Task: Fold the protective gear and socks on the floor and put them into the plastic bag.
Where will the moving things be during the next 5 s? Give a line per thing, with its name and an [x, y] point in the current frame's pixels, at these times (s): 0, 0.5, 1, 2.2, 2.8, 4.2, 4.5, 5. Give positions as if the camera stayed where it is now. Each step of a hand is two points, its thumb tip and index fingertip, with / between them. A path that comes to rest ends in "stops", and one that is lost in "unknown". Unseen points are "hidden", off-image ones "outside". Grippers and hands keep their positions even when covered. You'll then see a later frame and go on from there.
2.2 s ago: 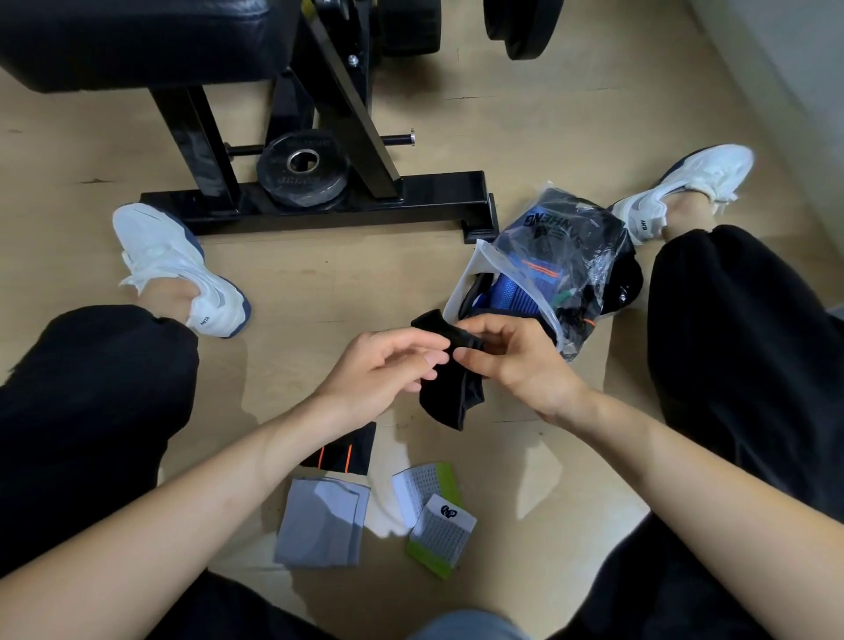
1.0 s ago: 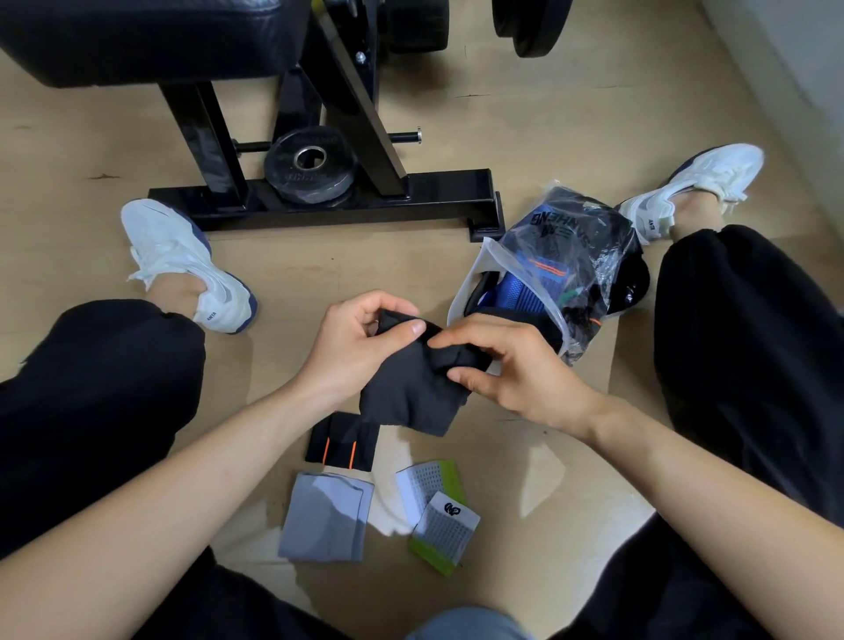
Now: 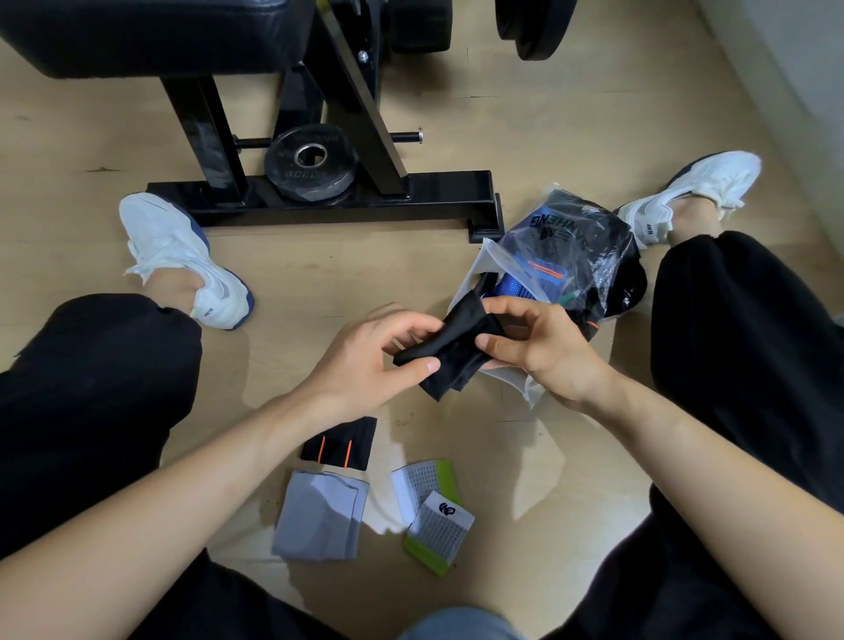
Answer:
black fabric sleeve: [451, 346] [446, 355] [441, 358] [527, 301] [534, 308] [536, 317] stops
grey and green knit wristband: [438, 533] [438, 533] [438, 533] [438, 533] [438, 533] [440, 531] [444, 426] [452, 369]
left hand: [430, 363]/[442, 332] [440, 359]/[455, 323] [436, 377]/[461, 338] [535, 332]/[525, 295] [566, 325]/[566, 318] [442, 517]/[444, 485] [438, 430]/[425, 420] [439, 373]/[439, 355]
right hand: [479, 342]/[469, 316] [478, 344]/[464, 315] [498, 324]/[494, 297] [569, 300]/[546, 263] [580, 298]/[556, 259] [486, 460]/[470, 454] [476, 439]/[466, 415] [468, 390]/[469, 374]

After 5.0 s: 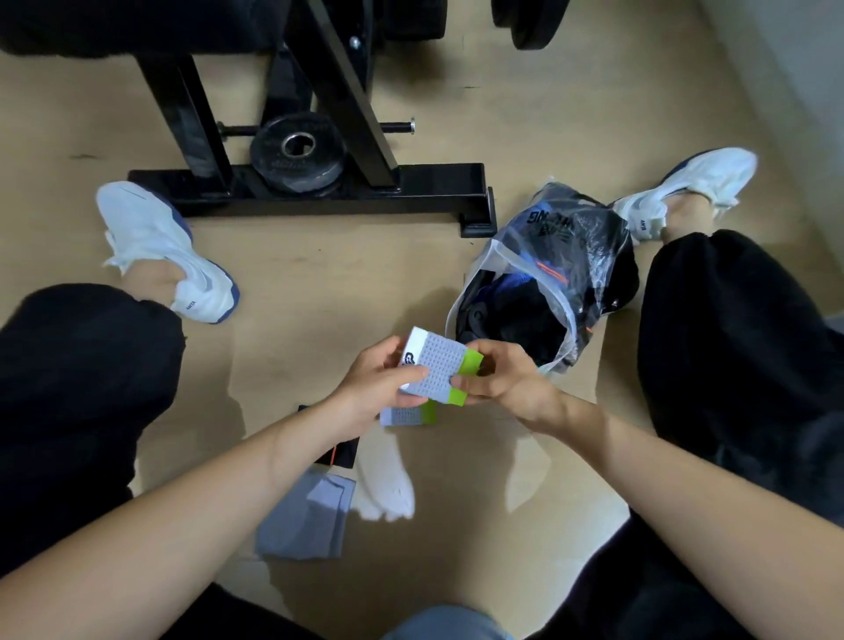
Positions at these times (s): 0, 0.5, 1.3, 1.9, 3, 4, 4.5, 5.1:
grey and green knit wristband: [439, 367] [448, 350] [448, 350] [448, 381] [526, 290] [545, 296] stops
grey and green knit wristband: [406, 414] [406, 414] [406, 414] [406, 414] [406, 414] [404, 399] [415, 389] [429, 345]
clear plastic zip bag: [546, 271] [546, 271] [546, 271] [546, 271] [528, 265] [546, 269] stops
left hand: [426, 371]/[426, 352] [429, 360]/[430, 337] [412, 322]/[423, 333] [439, 384]/[451, 375] [514, 322]/[538, 306] [416, 410]/[412, 373] [415, 394]/[400, 386] [416, 341]/[401, 328]
right hand: [455, 388]/[456, 372] [464, 354]/[458, 331] [483, 330]/[471, 328] [470, 371]/[463, 356] [575, 286]/[555, 252] [496, 354]/[477, 336] [455, 393]/[455, 358] [444, 347]/[449, 344]

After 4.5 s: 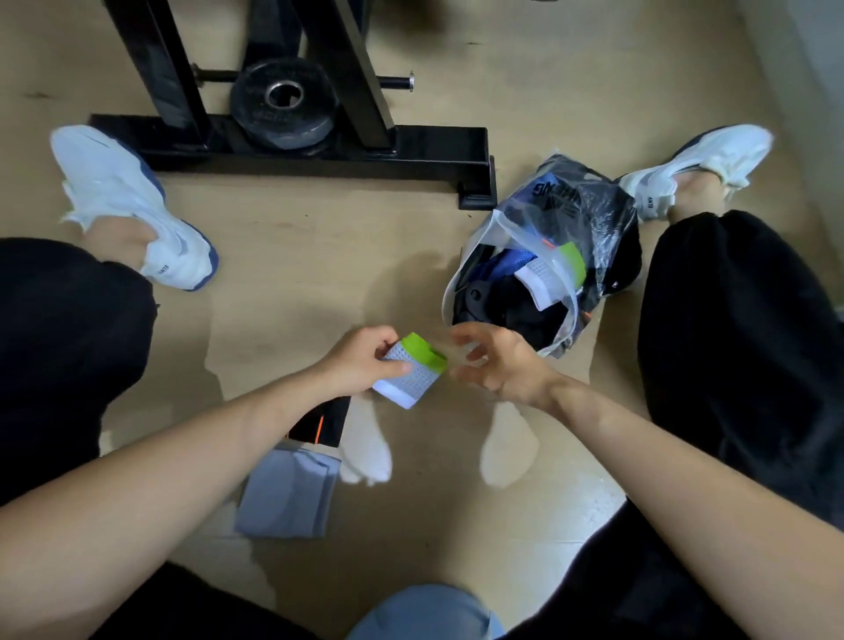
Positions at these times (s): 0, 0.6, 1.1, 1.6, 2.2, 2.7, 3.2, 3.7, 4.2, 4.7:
grey and green knit wristband: [410, 369] [428, 324] [441, 327] [448, 320] [449, 330] [526, 294] [564, 262] [543, 281] [564, 276] [564, 276]
black wrist wrap with orange stripes: [319, 422] [319, 422] [319, 422] [319, 422] [319, 422] [319, 422] [319, 422] [319, 422] [319, 422] [296, 424]
left hand: [406, 372]/[390, 363] [412, 316]/[396, 302] [420, 323]/[429, 302] [418, 327]/[439, 305] [448, 352]/[464, 300] [501, 330]/[534, 296] [541, 288]/[561, 261] [531, 313]/[538, 294] [517, 324]/[524, 307] [340, 406]/[351, 372]
right hand: [449, 373]/[450, 336] [442, 325]/[447, 322] [441, 323]/[443, 321] [459, 308]/[449, 313] [520, 291]/[523, 264] [572, 284]/[564, 241] [591, 265]/[575, 218] [570, 276]/[541, 247] [540, 294]/[524, 269] [427, 387]/[416, 368]

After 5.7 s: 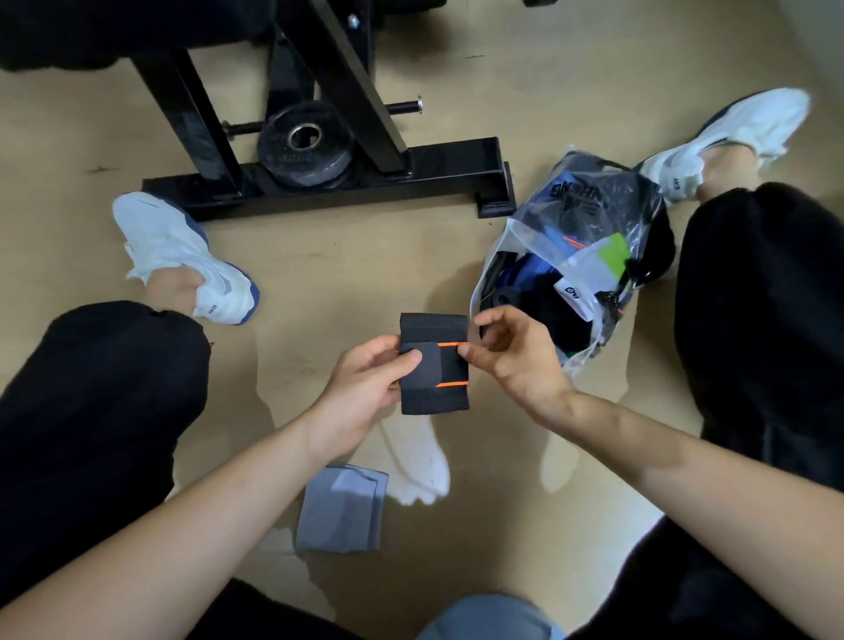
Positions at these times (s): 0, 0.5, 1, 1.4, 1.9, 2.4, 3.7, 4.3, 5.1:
black wrist wrap with orange stripes: [434, 363] [447, 332] [448, 330] [442, 339] [438, 321] [450, 348] [523, 314] [535, 275] [525, 272]
left hand: [416, 355]/[423, 342] [432, 333]/[441, 316] [442, 324]/[429, 256] [443, 328]/[444, 275] [437, 321]/[419, 270] [443, 350]/[445, 301] [513, 328]/[527, 300] [529, 301]/[523, 267] [565, 297]/[562, 273]
right hand: [462, 348]/[476, 330] [442, 347]/[466, 292] [452, 339]/[458, 292] [450, 342]/[442, 300] [437, 359]/[448, 311] [472, 345]/[458, 326] [580, 250]/[550, 232] [584, 231]/[553, 227] [579, 259]/[547, 246]

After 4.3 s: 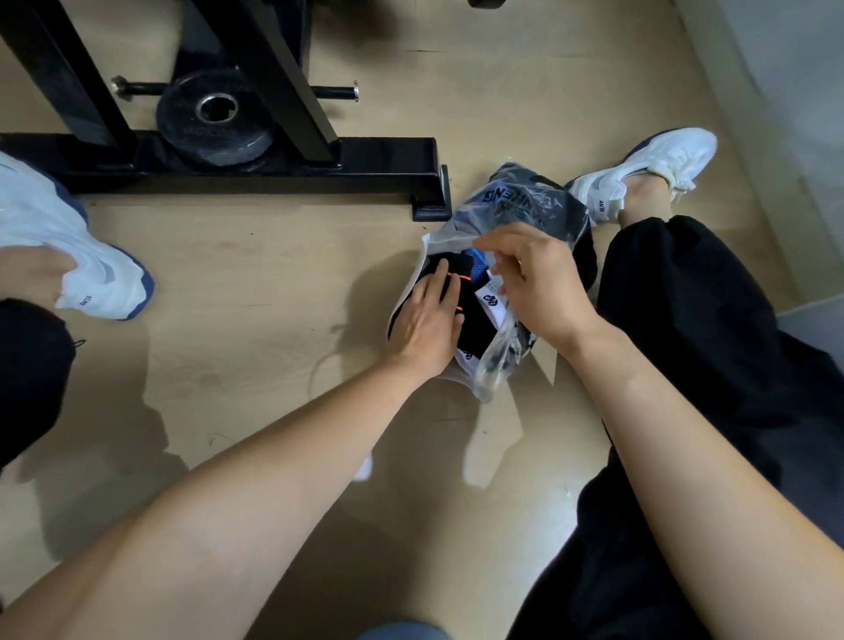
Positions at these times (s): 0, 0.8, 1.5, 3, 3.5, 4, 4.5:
grey fabric sleeve: [207, 564] [207, 564] [207, 564] [355, 407] [388, 369] [374, 394] [375, 410]
left hand: [454, 314]/[451, 278] [490, 313]/[489, 287] [335, 447]/[341, 415] [330, 436]/[316, 415] [278, 357]/[293, 346] [315, 354]/[305, 367] [362, 381]/[370, 381]
right hand: [508, 249]/[478, 242] [502, 277]/[471, 261] [409, 357]/[393, 346] [364, 368]/[379, 362] [495, 321]/[492, 317] [445, 351]/[445, 356] [379, 397]/[389, 378]

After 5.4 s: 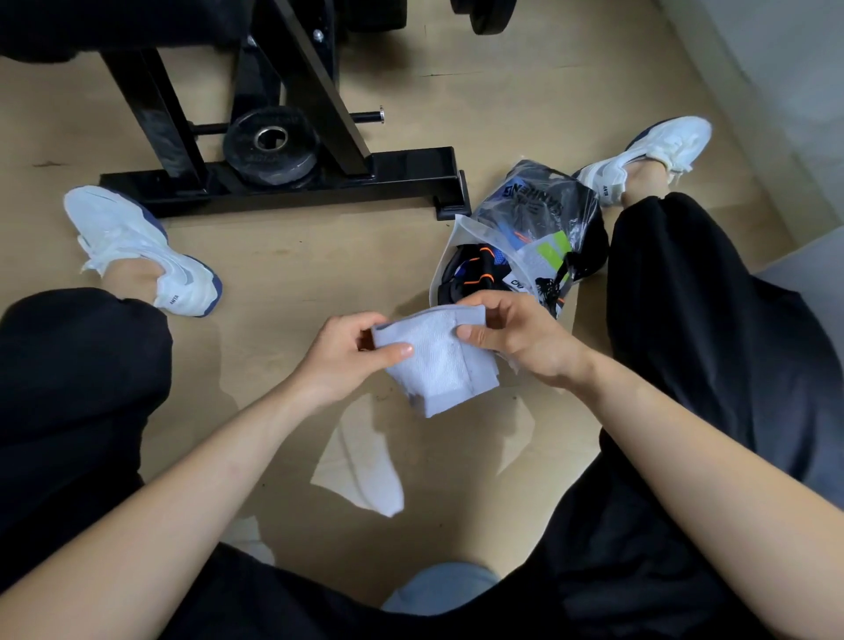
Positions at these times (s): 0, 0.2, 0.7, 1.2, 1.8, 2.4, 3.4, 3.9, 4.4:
grey fabric sleeve: [437, 356] [432, 343] [433, 331] [420, 341] [432, 341] [436, 347] [499, 255] [507, 256] [506, 268]
clear plastic zip bag: [522, 235] [522, 235] [522, 235] [522, 235] [522, 235] [522, 235] [509, 227] stops
left hand: [412, 351]/[399, 345] [402, 321]/[397, 317] [411, 347]/[404, 322] [393, 324]/[381, 311] [436, 362]/[442, 335] [440, 371]/[445, 313] [483, 304]/[506, 252] [494, 286]/[517, 259] [516, 295]/[517, 263]
right hand: [459, 333]/[452, 320] [460, 321]/[458, 312] [462, 318]/[463, 314] [455, 315]/[456, 327] [441, 316]/[440, 323] [451, 319]/[449, 316] [535, 230]/[525, 223] stops

